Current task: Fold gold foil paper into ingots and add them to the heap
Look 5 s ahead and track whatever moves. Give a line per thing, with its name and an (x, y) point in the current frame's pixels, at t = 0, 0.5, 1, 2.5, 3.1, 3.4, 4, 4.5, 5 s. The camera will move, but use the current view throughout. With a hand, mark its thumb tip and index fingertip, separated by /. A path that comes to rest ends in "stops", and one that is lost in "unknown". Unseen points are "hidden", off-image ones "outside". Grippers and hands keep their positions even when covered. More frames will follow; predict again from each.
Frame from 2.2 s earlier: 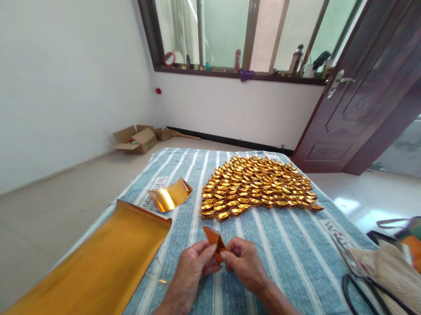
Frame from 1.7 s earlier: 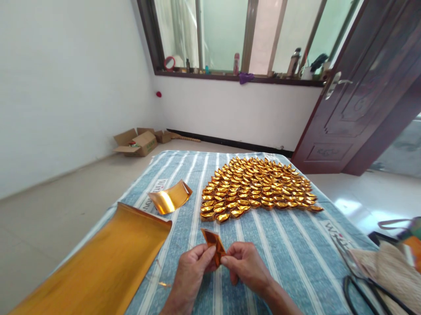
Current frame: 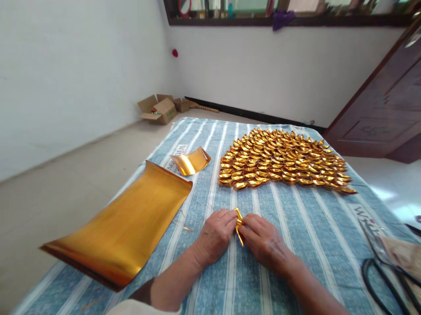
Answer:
right hand: (241, 234)/(240, 238) (242, 241)/(235, 237) (244, 237)/(238, 235) (239, 225)/(243, 231) (239, 225)/(243, 230) (238, 224)/(243, 231) (240, 223)/(241, 228) (236, 230)/(243, 229) (240, 226)/(242, 228)

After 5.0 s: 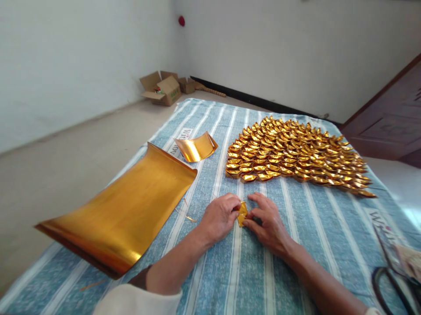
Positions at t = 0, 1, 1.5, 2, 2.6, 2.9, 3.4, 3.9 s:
left hand: (237, 213)/(242, 213) (234, 214)/(240, 216) (239, 212)/(238, 205) (241, 207)/(244, 208) (247, 215)/(244, 206) (249, 215)/(245, 206) (251, 215)/(246, 207) (248, 210)/(246, 208)
right hand: (245, 219)/(247, 221) (246, 219)/(247, 219) (243, 220)/(244, 219) (246, 222)/(249, 225) (247, 220)/(251, 226) (247, 217)/(253, 227) (249, 214)/(256, 225) (251, 214)/(257, 224)

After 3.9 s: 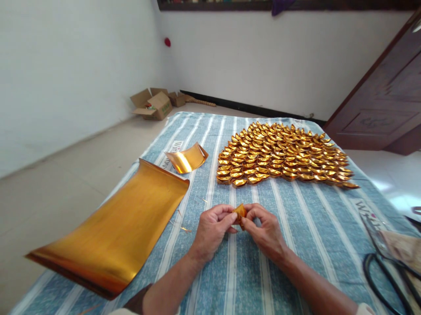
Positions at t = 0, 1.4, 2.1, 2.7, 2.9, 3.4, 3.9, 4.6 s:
right hand: (243, 219)/(249, 228) (238, 223)/(241, 219) (238, 219)/(237, 216) (243, 217)/(243, 211) (242, 218)/(242, 212) (241, 219)/(240, 214) (241, 219)/(241, 214) (240, 223)/(239, 207)

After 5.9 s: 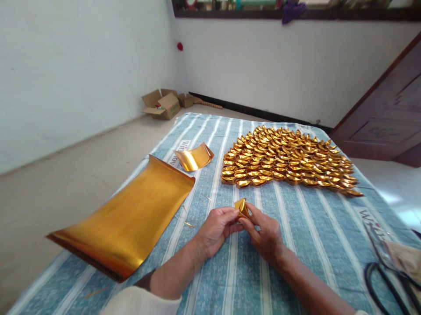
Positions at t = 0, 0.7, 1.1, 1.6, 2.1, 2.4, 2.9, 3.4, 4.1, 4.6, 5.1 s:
left hand: (242, 211)/(246, 216) (238, 208)/(239, 211) (239, 210)/(244, 210) (242, 212)/(245, 210) (243, 212)/(247, 209) (242, 212)/(247, 207) (242, 212)/(247, 209) (231, 203)/(241, 203) (237, 208)/(242, 206) (239, 213)/(241, 209) (241, 212)/(243, 211)
right hand: (243, 219)/(242, 203) (243, 223)/(242, 205) (245, 223)/(240, 208) (248, 220)/(242, 208) (247, 219)/(240, 215) (249, 218)/(242, 222) (249, 219)/(245, 228) (247, 220)/(242, 221) (248, 218)/(243, 208) (248, 221)/(243, 207) (249, 221)/(242, 214)

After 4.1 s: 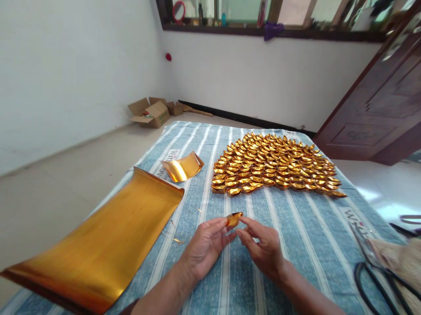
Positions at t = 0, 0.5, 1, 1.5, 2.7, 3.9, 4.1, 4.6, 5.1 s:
small folded gold foil piece: (234, 220) (233, 218) (233, 218) (233, 220) (241, 228) stops
left hand: (229, 220)/(234, 217) (232, 225)/(233, 220) (234, 224)/(235, 222) (234, 225)/(237, 221) (237, 227)/(239, 229) (235, 225)/(238, 230) stops
right hand: (240, 230)/(236, 220) (240, 234)/(235, 219) (242, 234)/(234, 227) (243, 235)/(234, 230) (254, 228)/(246, 233) (248, 223)/(245, 232) stops

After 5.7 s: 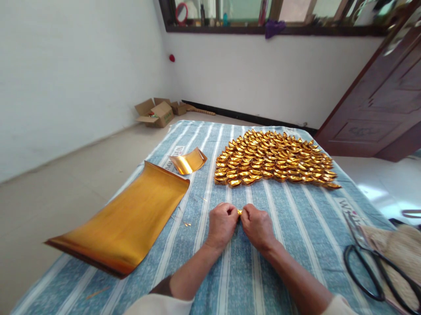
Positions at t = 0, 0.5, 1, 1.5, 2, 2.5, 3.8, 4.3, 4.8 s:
left hand: (233, 211)/(238, 216) (235, 208)/(238, 213) (234, 210)/(238, 213) (233, 211)/(238, 213) (235, 209)/(239, 211) (236, 205)/(240, 205) (235, 208)/(238, 205) (236, 211)/(241, 210) (236, 210)/(243, 211)
right hand: (246, 210)/(244, 217) (245, 209)/(244, 217) (245, 209)/(242, 215) (245, 209)/(243, 216) (246, 208)/(243, 213) (250, 199)/(250, 215) (248, 211)/(247, 215) (244, 209)/(242, 207) (242, 207)/(237, 211)

